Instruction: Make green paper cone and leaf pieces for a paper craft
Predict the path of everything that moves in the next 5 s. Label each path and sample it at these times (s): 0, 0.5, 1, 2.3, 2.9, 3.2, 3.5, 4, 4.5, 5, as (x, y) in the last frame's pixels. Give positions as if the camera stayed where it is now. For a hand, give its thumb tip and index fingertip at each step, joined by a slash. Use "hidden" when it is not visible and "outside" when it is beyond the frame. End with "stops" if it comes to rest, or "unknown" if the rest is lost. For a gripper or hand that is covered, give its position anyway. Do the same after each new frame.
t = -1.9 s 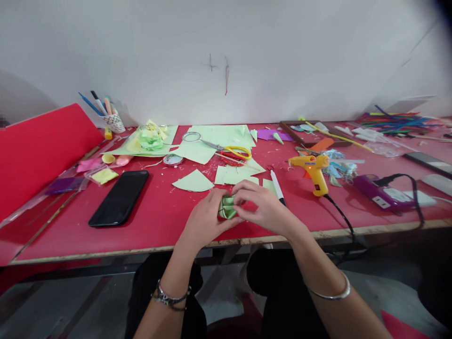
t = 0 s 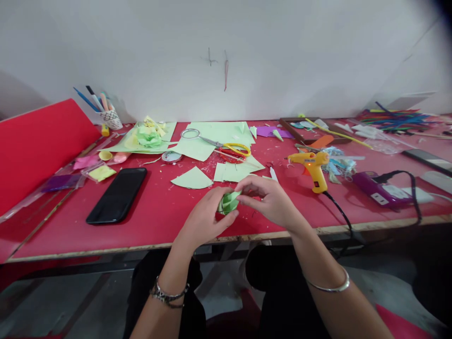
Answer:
left hand: (235, 211)/(234, 192) (236, 209)/(234, 191) (238, 209)/(236, 199) (224, 201)/(228, 203) (233, 206)/(227, 186) (231, 206)/(231, 194) (237, 211)/(235, 193) (239, 208)/(233, 194) stops
right hand: (238, 198)/(236, 194) (235, 196)/(238, 198) (230, 202)/(226, 194) (232, 206)/(216, 196) (236, 194)/(225, 189) (234, 195)/(222, 189) (234, 196)/(221, 189) (232, 196)/(221, 189) (236, 193)/(225, 188) (236, 193)/(228, 191)

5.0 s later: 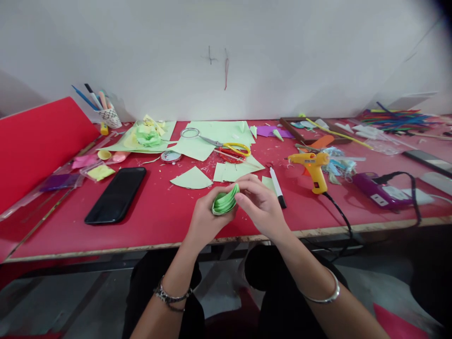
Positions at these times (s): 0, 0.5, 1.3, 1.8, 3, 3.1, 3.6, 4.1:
stack of nested green paper cones: (225, 202) (226, 202) (222, 192) (222, 176) (220, 153) (218, 148) (220, 151) (218, 155)
left hand: (236, 207)/(234, 192) (237, 210)/(234, 196) (237, 201)/(234, 185) (221, 162)/(229, 168) (214, 148)/(216, 151) (214, 145)/(214, 149) (216, 151)/(218, 154) (214, 155)/(216, 149)
right hand: (235, 194)/(227, 192) (235, 192)/(227, 192) (230, 181)/(217, 183) (230, 158)/(220, 165) (217, 164)/(214, 147) (217, 158)/(213, 151) (216, 163)/(212, 159) (218, 165)/(214, 152)

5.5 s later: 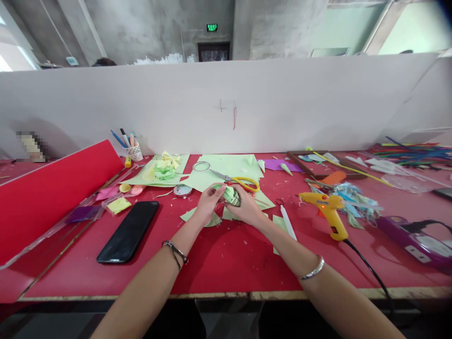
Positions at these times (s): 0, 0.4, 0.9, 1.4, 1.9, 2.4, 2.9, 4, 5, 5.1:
left hand: (226, 187)/(226, 187) (228, 192)/(228, 189) (229, 198)/(229, 199) (228, 202)/(231, 198) (227, 203)/(233, 200) (228, 201)/(236, 204) (230, 200)/(234, 186) (222, 192)/(224, 183) (225, 196)/(228, 177) (226, 197)/(230, 179)
right hand: (226, 204)/(225, 189) (228, 203)/(226, 188) (228, 207)/(225, 192) (229, 208)/(225, 194) (230, 208)/(225, 192) (229, 207)/(227, 195) (228, 207)/(226, 192) (226, 209)/(226, 199) (227, 208)/(226, 193) (227, 208)/(227, 193)

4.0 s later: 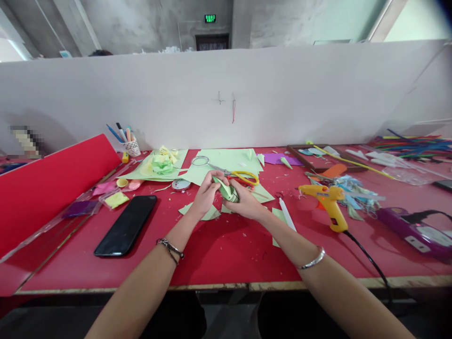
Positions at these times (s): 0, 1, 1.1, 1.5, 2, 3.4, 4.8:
left hand: (220, 184)/(222, 175) (224, 188)/(226, 169) (224, 190)/(229, 172) (226, 192)/(230, 173) (223, 189)/(230, 173) (230, 190)/(229, 174) (232, 197)/(231, 189)
right hand: (225, 202)/(224, 192) (225, 200)/(225, 186) (225, 201)/(225, 186) (225, 202)/(223, 188) (225, 202)/(224, 192) (224, 197)/(227, 195) (229, 191)/(227, 175)

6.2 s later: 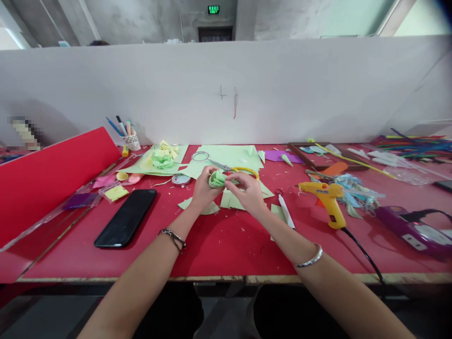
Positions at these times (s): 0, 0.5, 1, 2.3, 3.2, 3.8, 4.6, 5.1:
stack of nested green paper cones: (218, 180) (218, 183) (213, 180) (155, 167) stops
fan-shaped green paper piece: (201, 206) (201, 206) (201, 206) (200, 202) (218, 183) (224, 180) (216, 176) (233, 194)
small green paper cone: hidden hidden (223, 179) (231, 181) hidden hidden hidden (239, 183)
left hand: (225, 185)/(219, 172) (224, 184)/(220, 175) (222, 184)/(215, 175) (205, 213)/(198, 201) (209, 188)/(219, 193) (228, 189)/(233, 192) (203, 179)/(208, 176) (219, 189)/(222, 196)
right hand: (227, 183)/(226, 182) (227, 184)/(224, 188) (231, 180)/(229, 182) (236, 179)/(235, 183) (234, 185)/(238, 194) (239, 200)/(235, 186) (259, 197)/(255, 193) (255, 216)/(244, 208)

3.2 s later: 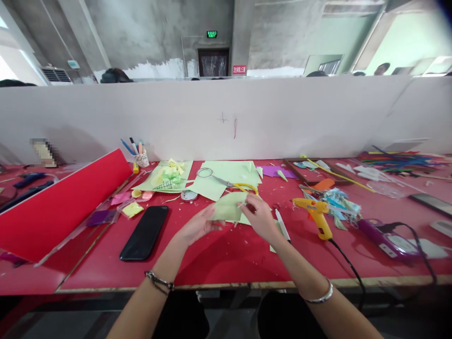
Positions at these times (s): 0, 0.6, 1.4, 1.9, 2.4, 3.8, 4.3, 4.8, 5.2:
fan-shaped green paper piece: (230, 207) (235, 208) (228, 204) (242, 219) (246, 220) (253, 233) (250, 227) (248, 225) (249, 222)
left hand: (219, 208)/(226, 210) (235, 209)/(239, 211) (214, 200)/(217, 196) (228, 208)/(230, 213) (243, 223)/(239, 228) (251, 231)/(249, 240) (252, 221)/(250, 211) (248, 213)/(244, 206) (250, 215)/(248, 203)
right hand: (240, 204)/(243, 212) (245, 218)/(241, 206) (260, 213)/(257, 210) (258, 231)/(249, 225) (248, 219)/(249, 222) (256, 226)/(259, 230) (251, 213)/(253, 219) (251, 212)/(252, 222) (252, 213)/(255, 224)

